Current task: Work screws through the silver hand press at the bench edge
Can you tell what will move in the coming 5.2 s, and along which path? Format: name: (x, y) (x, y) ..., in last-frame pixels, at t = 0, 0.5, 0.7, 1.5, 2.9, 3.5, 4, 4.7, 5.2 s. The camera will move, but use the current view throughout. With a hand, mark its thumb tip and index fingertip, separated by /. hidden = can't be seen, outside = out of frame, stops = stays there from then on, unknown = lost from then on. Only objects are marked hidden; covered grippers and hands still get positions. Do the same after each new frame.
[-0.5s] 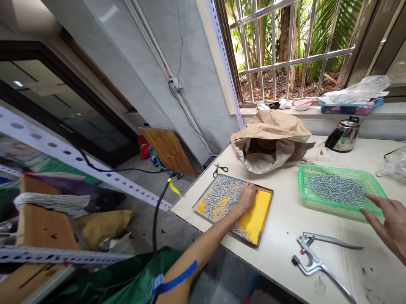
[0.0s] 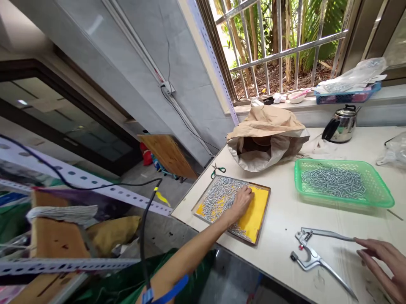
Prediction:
silver hand press: (315, 254) (315, 256) (315, 255) (322, 264) (322, 265) (326, 268) (327, 273) (327, 275) (338, 279)
small silver screw: hidden hidden hidden hidden (305, 268) (303, 273) (305, 280) (305, 281) hidden
left hand: (250, 195)/(251, 199) (250, 200)/(250, 204) (263, 217)/(264, 220) (281, 250)/(287, 254) (315, 267)/(299, 270) (314, 273)/(299, 278) (318, 282)/(298, 286) (320, 285)/(299, 287) (330, 291)/(332, 260)
right hand: (361, 256)/(352, 238) (336, 275)/(326, 264) (336, 269)/(331, 276) (346, 279)/(341, 286) (345, 285)/(333, 278) (347, 283)/(340, 287) (334, 287)/(328, 239) (336, 288)/(329, 244) (337, 285)/(333, 259)

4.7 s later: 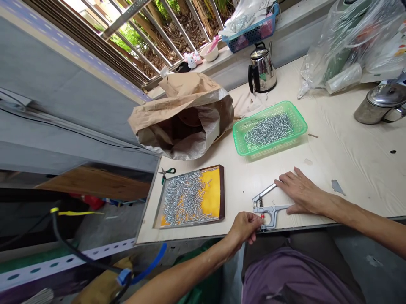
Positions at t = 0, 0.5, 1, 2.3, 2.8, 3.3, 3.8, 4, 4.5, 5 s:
silver hand press: (272, 209) (278, 208) (281, 198) (254, 207) (265, 204) (270, 207) (271, 210) (271, 212) (270, 210) (278, 206)
small silver screw: hidden hidden hidden hidden (240, 198) (259, 213) (262, 220) (262, 222) (261, 221) hidden
left hand: (271, 217)/(260, 227) (281, 215)/(278, 194) (281, 200)/(279, 197) (206, 180)/(210, 183) (236, 197)/(238, 198) (262, 211)/(256, 217) (268, 221)/(257, 225) (269, 221)/(258, 226) (266, 220)/(256, 229) (283, 210)/(281, 185)
right hand: (286, 210)/(275, 184) (286, 208)/(279, 193) (288, 195)/(289, 201) (244, 160)/(239, 161) (284, 206)/(282, 210) (293, 207)/(285, 212) (289, 210)/(285, 213) (288, 216)/(274, 187) (287, 210)/(275, 186) (294, 210)/(283, 189)

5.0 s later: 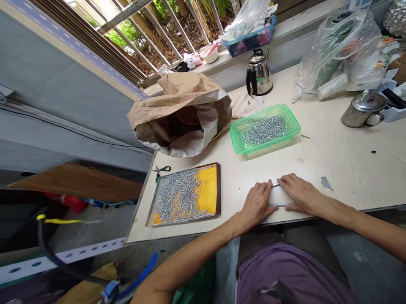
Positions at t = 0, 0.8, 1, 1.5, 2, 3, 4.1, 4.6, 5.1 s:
silver hand press: (273, 200) (260, 200) (257, 199) (254, 193) (250, 198) (257, 203) (263, 205) (271, 200) (274, 190)
small silver screw: hidden hidden hidden hidden hidden (249, 206) (254, 216) hidden hidden
left hand: (277, 206)/(276, 182) (288, 209)/(289, 197) (289, 211)/(290, 197) (200, 184)/(204, 185) (201, 181)/(205, 182) (250, 206)/(248, 211) (258, 213)/(251, 224) (275, 205)/(274, 182) (275, 192)/(273, 188)
right hand: (287, 205)/(277, 185) (283, 171)/(281, 174) (273, 170)/(272, 174) (245, 193)/(249, 199) (248, 202)/(248, 209) (277, 202)/(274, 205) (277, 207)/(269, 183) (280, 205)/(270, 184) (280, 186)/(279, 190)

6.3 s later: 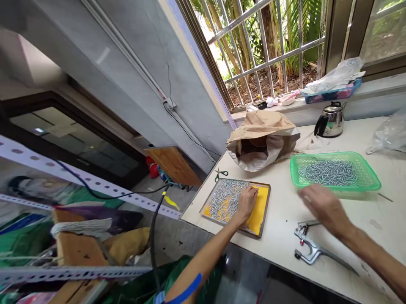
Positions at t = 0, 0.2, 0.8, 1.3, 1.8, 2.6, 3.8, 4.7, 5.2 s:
silver hand press: (313, 246) (313, 246) (313, 245) (315, 247) (316, 246) (316, 252) (326, 256) (310, 249) (312, 240)
small silver screw: hidden hidden hidden hidden (299, 245) (302, 258) hidden hidden hidden
left hand: (255, 191)/(257, 191) (255, 188)/(259, 188) (255, 189)/(257, 191) (255, 196)/(257, 200) (305, 245)/(296, 247) (310, 262)/(294, 260) (328, 268)/(331, 237) (356, 298)/(355, 269) (308, 275)/(310, 271)
right hand: (303, 196)/(296, 195) (326, 185)/(319, 175) (332, 242)/(323, 239) (336, 254)/(327, 252) (338, 256)/(332, 260) (341, 261)/(334, 266) (341, 277)/(331, 238) (341, 222)/(340, 227) (302, 247)/(300, 253)

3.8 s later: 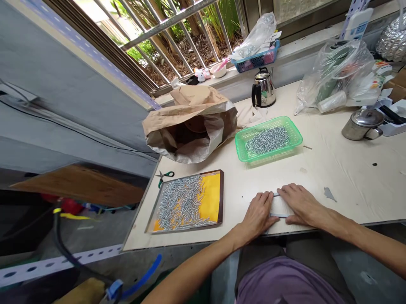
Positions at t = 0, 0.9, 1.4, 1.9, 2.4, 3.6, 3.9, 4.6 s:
silver hand press: (275, 210) (263, 211) (263, 203) (253, 215) (263, 211) (268, 214) stops
small silver screw: hidden hidden hidden hidden (236, 202) (258, 223) stops
left hand: (278, 218)/(277, 194) (295, 230)/(293, 210) (258, 237)/(261, 231) (203, 188)/(205, 191) (233, 203)/(235, 202) (265, 221)/(257, 227) (264, 225)/(256, 230) (260, 224)/(255, 234)
right hand: (287, 219)/(277, 195) (282, 179)/(282, 183) (256, 212)/(256, 218) (254, 150)/(252, 148) (278, 209)/(278, 214) (280, 214)/(275, 207) (285, 218)/(271, 187) (283, 213)/(277, 197)

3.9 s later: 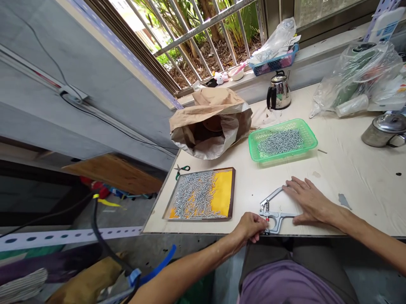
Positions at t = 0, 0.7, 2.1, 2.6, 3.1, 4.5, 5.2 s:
silver hand press: (277, 215) (276, 214) (273, 209) (266, 203) (266, 205) (277, 208) (278, 207)
left hand: (273, 224)/(265, 229) (269, 224)/(263, 233) (311, 239)/(305, 213) unknown
right hand: (294, 220)/(281, 188) (293, 215)/(287, 198) (291, 185)/(291, 183) (259, 204)/(263, 209) (261, 209)/(258, 216) (299, 211)/(294, 211) (296, 208)/(297, 214)

